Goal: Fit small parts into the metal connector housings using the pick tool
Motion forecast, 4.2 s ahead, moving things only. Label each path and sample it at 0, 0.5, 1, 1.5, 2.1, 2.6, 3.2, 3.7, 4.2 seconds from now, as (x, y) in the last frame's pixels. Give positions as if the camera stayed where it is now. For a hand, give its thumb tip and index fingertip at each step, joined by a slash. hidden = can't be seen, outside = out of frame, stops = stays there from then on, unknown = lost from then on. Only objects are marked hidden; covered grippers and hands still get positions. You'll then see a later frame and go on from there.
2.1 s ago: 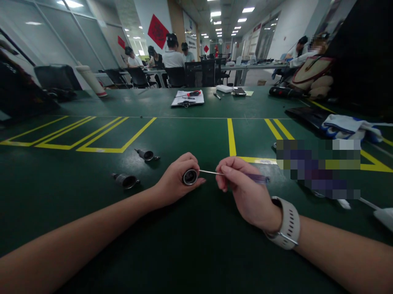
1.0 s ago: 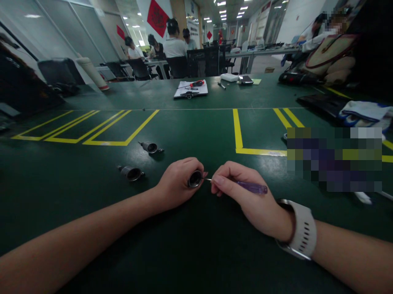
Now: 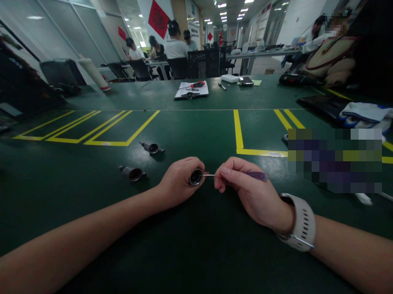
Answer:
purple-handled pick tool: (239, 176) (237, 174) (237, 175) (238, 176) (242, 178) (244, 181) (242, 190) (241, 178) (237, 175)
small metal ring: hidden hidden hidden hidden (204, 187) (209, 193) stops
right hand: (220, 170)/(220, 181) (220, 169)/(222, 179) (218, 171)/(220, 181) (217, 172)/(219, 183) (222, 171)/(228, 185) (219, 175)/(221, 188) (216, 180)/(216, 192) (218, 171)/(219, 184) (219, 169)/(220, 181)

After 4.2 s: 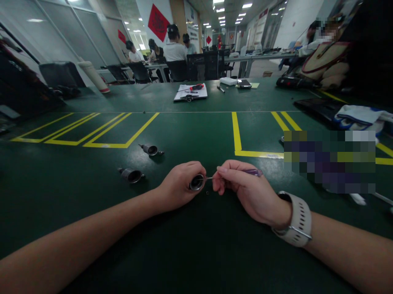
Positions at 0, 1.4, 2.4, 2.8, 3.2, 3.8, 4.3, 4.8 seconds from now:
purple-handled pick tool: (235, 175) (239, 178) (238, 178) (241, 182) (245, 183) (242, 185) (234, 174) (236, 175)
right hand: (218, 169)/(218, 181) (216, 171)/(217, 183) (219, 172)/(224, 186) (218, 175)/(225, 191) (219, 173)/(223, 190) (215, 178)/(214, 191) (217, 166)/(217, 179) (215, 170)/(216, 184)

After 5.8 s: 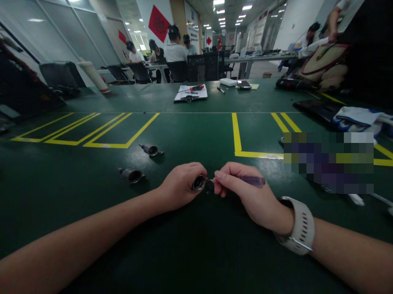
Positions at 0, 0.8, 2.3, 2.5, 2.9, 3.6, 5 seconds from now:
metal connector housing: (198, 184) (199, 184) (198, 202) (211, 211) (211, 213) (238, 234) (224, 230)
purple-handled pick tool: (238, 180) (244, 174) (303, 266) (300, 277) outside hidden hidden
small metal ring: hidden (211, 182) (227, 270) (227, 270) (233, 268) (241, 245) hidden
left hand: (204, 182)/(203, 183) (203, 183)/(203, 183) (204, 216)/(207, 187) (215, 231)/(218, 193) (213, 231)/(218, 196) (241, 256)/(247, 216) (231, 240)/(234, 212)
right hand: (215, 173)/(216, 187) (224, 167)/(231, 181) (269, 250)/(257, 270) (256, 263)/(250, 289) (251, 291)/outside outside outside

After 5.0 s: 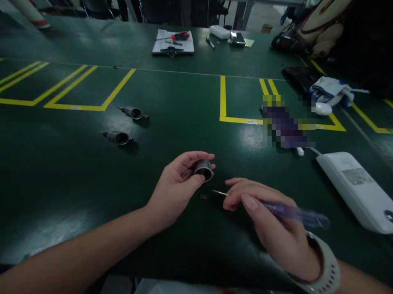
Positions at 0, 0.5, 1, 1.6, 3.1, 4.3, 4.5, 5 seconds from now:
metal connector housing: (203, 171) (202, 163) (201, 165) (205, 176) (201, 165) (205, 174) (206, 173) (205, 153)
purple-handled pick tool: (273, 209) (246, 204) (253, 234) (243, 233) (256, 232) (259, 229) (269, 225) (280, 172)
small metal ring: (201, 197) (201, 197) (201, 197) hidden (214, 175) hidden hidden hidden
small metal ring: (205, 197) (207, 199) (212, 178) hidden hidden hidden hidden hidden
left hand: (208, 176)/(211, 159) (207, 171)/(202, 151) (206, 172)/(205, 153) (209, 180)/(212, 166) (205, 173)/(205, 154) (208, 179)/(216, 165) (210, 183)/(219, 162) (220, 158)/(210, 152)
right hand: (239, 199)/(224, 208) (224, 200)/(219, 214) (230, 214)/(214, 207) (223, 211)/(207, 204) (230, 212)/(216, 203) (233, 209)/(217, 205) (242, 213)/(225, 203) (254, 166)/(249, 168)

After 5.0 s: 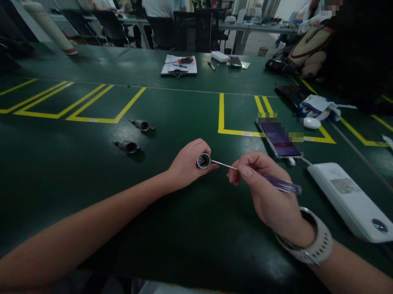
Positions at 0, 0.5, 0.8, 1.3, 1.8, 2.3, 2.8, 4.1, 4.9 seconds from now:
purple-handled pick tool: (261, 176) (238, 180) (240, 172) (238, 180) (237, 181) (238, 173) stops
left hand: (217, 166)/(208, 160) (215, 160)/(209, 163) (214, 161)/(209, 166) (209, 162)/(209, 166) stops
right hand: (241, 171)/(238, 173) (227, 179)/(217, 173) (232, 168)/(220, 170) (225, 178)/(216, 174) (227, 178)/(218, 175) (232, 170)/(222, 171) (232, 168)/(223, 168) (232, 169)/(222, 170) (230, 166)/(220, 171)

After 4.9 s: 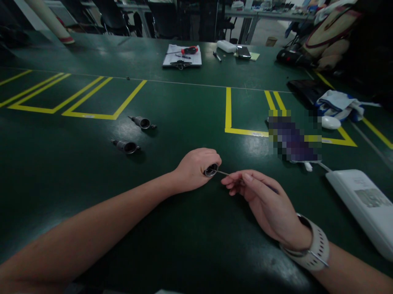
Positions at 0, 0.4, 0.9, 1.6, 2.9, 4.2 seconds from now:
purple-handled pick tool: (251, 182) (251, 181) (249, 183) (249, 186) (252, 190) (250, 183)
right hand: (243, 175)/(231, 180) (246, 174)/(235, 180) (241, 180)/(228, 178) (240, 182)/(228, 181) (239, 184)/(231, 193) (241, 177)/(228, 181)

